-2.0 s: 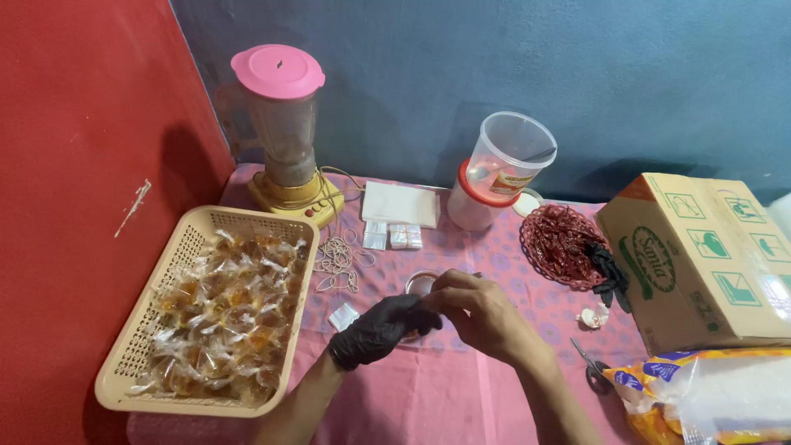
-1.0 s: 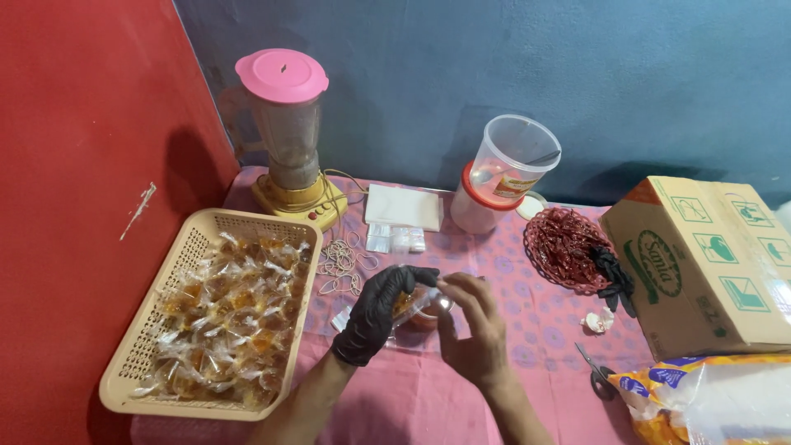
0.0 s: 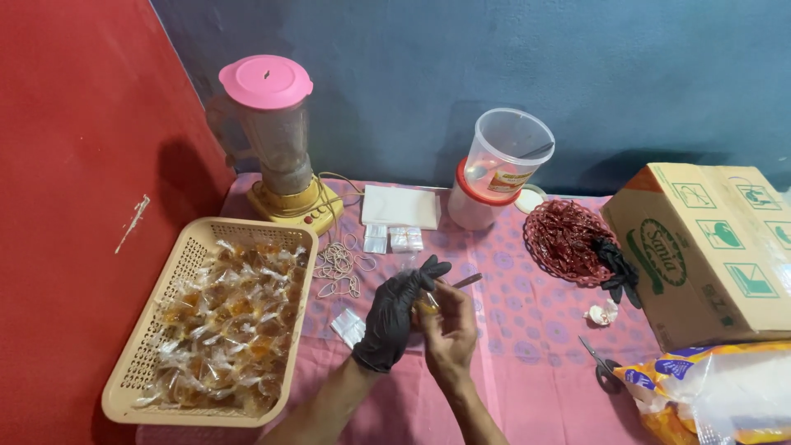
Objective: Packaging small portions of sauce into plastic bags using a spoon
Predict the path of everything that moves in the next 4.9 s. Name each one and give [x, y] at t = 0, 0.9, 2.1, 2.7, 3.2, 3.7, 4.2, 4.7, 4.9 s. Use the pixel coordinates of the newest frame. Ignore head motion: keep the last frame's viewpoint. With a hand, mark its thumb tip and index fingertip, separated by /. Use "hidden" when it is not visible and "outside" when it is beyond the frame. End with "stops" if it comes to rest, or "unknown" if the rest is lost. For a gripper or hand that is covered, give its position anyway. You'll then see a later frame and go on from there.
small clear plastic sauce bag: [426, 303] [428, 304] [430, 325] [428, 332] [426, 338] [423, 302] [420, 295] [411, 321] [408, 321]
left hand: [424, 282]/[434, 292] [432, 285]/[446, 279] [429, 320]/[423, 341] [427, 332]/[429, 338] [426, 325]/[425, 319] [413, 300]/[412, 305] [414, 289]/[415, 302] stops
right hand: [420, 305]/[435, 287] [424, 306]/[437, 289] [439, 325]/[432, 324] [439, 333]/[437, 339] [439, 318]/[434, 318] [422, 319]/[417, 317] [424, 310]/[410, 297] [416, 308]/[414, 309] [416, 309]/[416, 302]

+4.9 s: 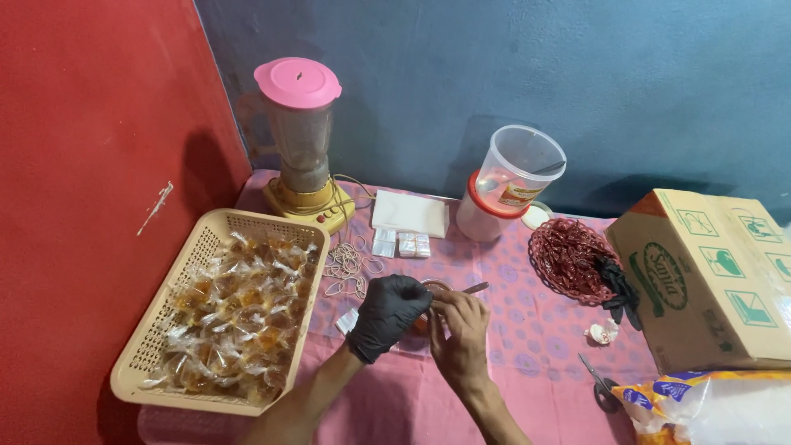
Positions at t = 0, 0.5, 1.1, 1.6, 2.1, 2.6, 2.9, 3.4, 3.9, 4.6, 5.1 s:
small clear plastic sauce bag: [421, 323] [431, 326] [437, 339] [429, 343] [422, 339] [424, 333] [423, 334] [420, 340] [420, 341] [420, 320] [346, 304]
left hand: [429, 294]/[429, 303] [431, 309]/[431, 308] [434, 324]/[433, 314] [434, 328]/[431, 326] [430, 322]/[430, 318] [425, 317]/[429, 309] [424, 320]/[424, 314] [422, 324]/[422, 320] [426, 320]/[422, 318] [416, 302]/[414, 302] [300, 301]/[301, 292]
right hand: [429, 311]/[430, 304] [435, 315]/[437, 319] [436, 312]/[436, 318] [436, 327]/[441, 313] [432, 322]/[440, 283] [433, 319]/[439, 290] [429, 322]/[426, 316] [428, 320]/[425, 325] [432, 318]/[429, 315] [419, 333]/[426, 303] [357, 307]/[352, 296]

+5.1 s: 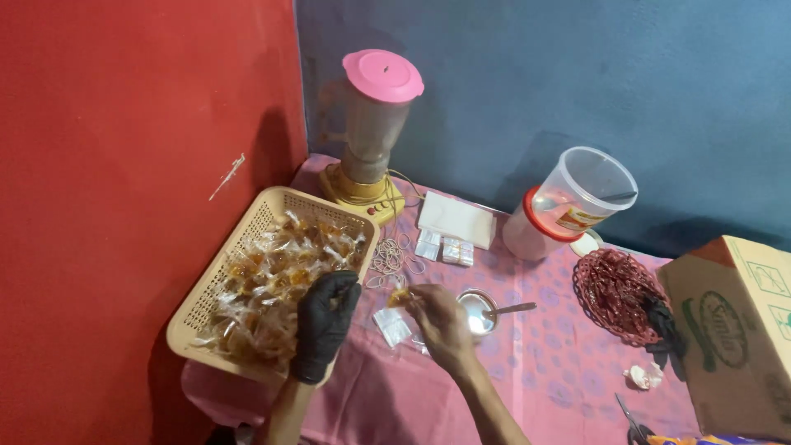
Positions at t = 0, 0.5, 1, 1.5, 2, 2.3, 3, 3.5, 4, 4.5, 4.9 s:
small clear plastic sauce bag: [399, 297] [338, 247] hidden hidden hidden hidden hidden hidden hidden hidden hidden
small clear plastic sauce bag: [418, 345] [418, 345] [418, 345] [423, 343] [450, 339] [446, 349] [442, 373] [437, 355] [436, 361] [444, 371] [434, 369]
left hand: [355, 286]/[357, 278] [268, 287]/[268, 279] [380, 297]/[380, 288] [411, 347]/[420, 317] [432, 355]/[439, 330] [429, 363]/[442, 337] [446, 362]/[442, 356] [428, 353]/[421, 355] [418, 367]/[417, 351] [436, 377]/[423, 360] [428, 359]/[419, 344]
right hand: [409, 301]/[406, 290] [332, 271]/[343, 266] [398, 287]/[391, 284] [427, 351]/[426, 357] [464, 356]/[453, 338] [460, 356]/[456, 361] [437, 366]/[432, 368] [443, 368]/[437, 369] [440, 376]/[438, 370] [450, 382]/[467, 361] [442, 384]/[449, 356]

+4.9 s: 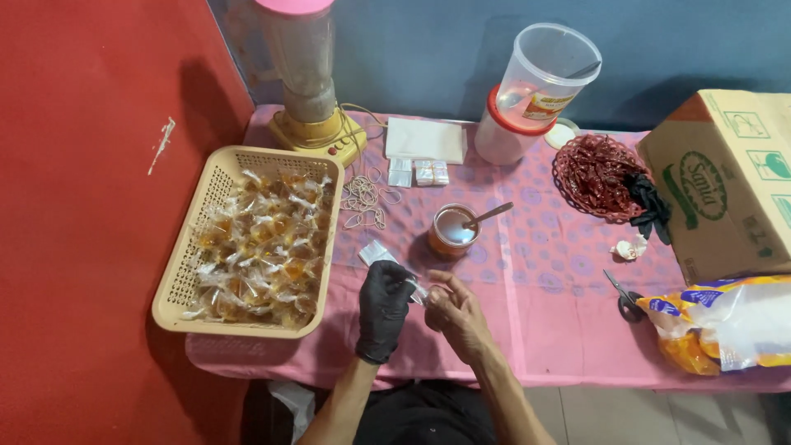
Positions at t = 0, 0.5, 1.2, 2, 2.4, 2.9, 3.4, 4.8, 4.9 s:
small clear plastic sauce bag: [418, 290] [416, 266] [424, 255] [433, 250] [430, 250] [423, 238] [418, 229] [427, 216] [427, 216]
long metal spoon: [481, 218] [481, 218] [481, 218] [481, 218] [481, 218] [480, 219] [485, 224] [511, 214] [511, 212]
left hand: [412, 283]/[401, 271] [409, 270]/[398, 261] [418, 263]/[419, 265] [424, 255]/[430, 242] [426, 258]/[428, 243] [416, 241]/[421, 229] [420, 246]/[418, 223] [424, 226]/[428, 214] [424, 226]/[429, 216]
right hand: [429, 302]/[432, 275] [426, 275]/[429, 260] [433, 269]/[426, 263] [433, 259]/[432, 257] [439, 256]/[435, 247] [489, 207]/[489, 203] [498, 209]/[494, 213] [550, 199]/[540, 201] [553, 196]/[544, 198]

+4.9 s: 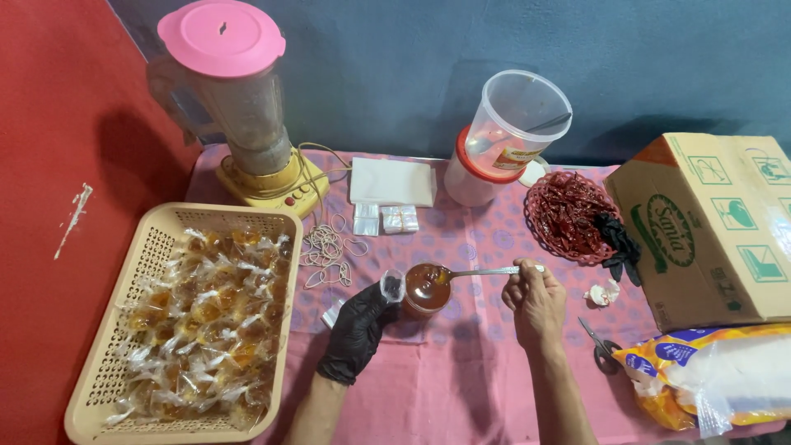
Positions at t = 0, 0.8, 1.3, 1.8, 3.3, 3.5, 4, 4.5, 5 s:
small clear plastic sauce bag: [392, 288] [393, 286] [395, 285] [410, 283] [394, 272] [394, 273] [398, 278] [406, 273] [407, 275]
long metal spoon: [482, 272] [482, 270] [483, 274] [483, 265] [462, 285] [465, 283] [473, 283] [499, 255] [495, 259]
left hand: [389, 295]/[395, 281] [385, 292]/[395, 277] [393, 293]/[398, 277] [409, 295]/[413, 275] [396, 290]/[393, 264] [393, 291]/[391, 266] [397, 293]/[395, 271] [406, 288]/[402, 265] [408, 291]/[406, 267]
right hand: [526, 261]/[516, 264] [529, 258]/[519, 261] [525, 262]/[515, 264] [539, 245]/[527, 251] [500, 276]/[490, 281] [507, 273]/[497, 278] [515, 273]/[506, 275] [554, 241]/[547, 244] [549, 243]/[541, 246]

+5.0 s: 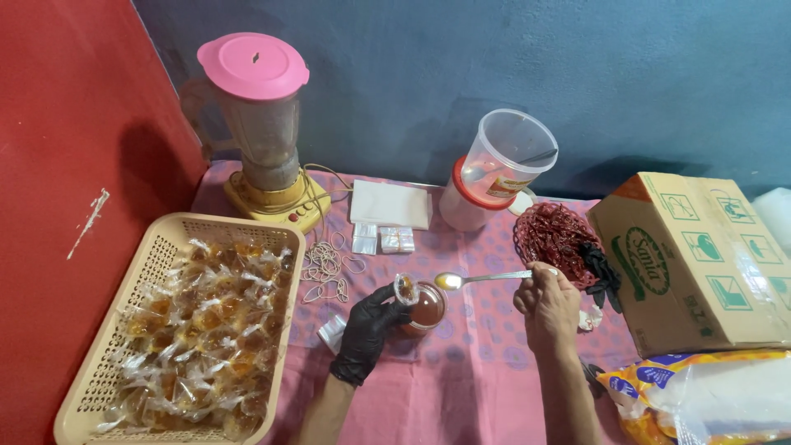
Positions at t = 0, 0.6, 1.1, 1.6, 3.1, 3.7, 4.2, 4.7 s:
small clear plastic sauce bag: [405, 290] [419, 294] [418, 293] [418, 293] [417, 336] [424, 337] [427, 341] [424, 352]
long metal spoon: [489, 277] [476, 276] [471, 282] [469, 284] [448, 297] stops
left hand: [406, 306]/[404, 283] [413, 308]/[414, 286] [412, 308]/[414, 288] [412, 308]/[413, 286] [413, 352]/[416, 325] [425, 359]/[417, 326] [422, 363]/[403, 321] [426, 356]/[416, 347]
right hand: [538, 264]/[531, 267] [521, 259]/[508, 265] [510, 279]/[503, 280] [507, 283]/[500, 285] [417, 356]/[442, 325] [426, 352]/[457, 321] [429, 349]/[468, 311] [427, 358]/[451, 312]

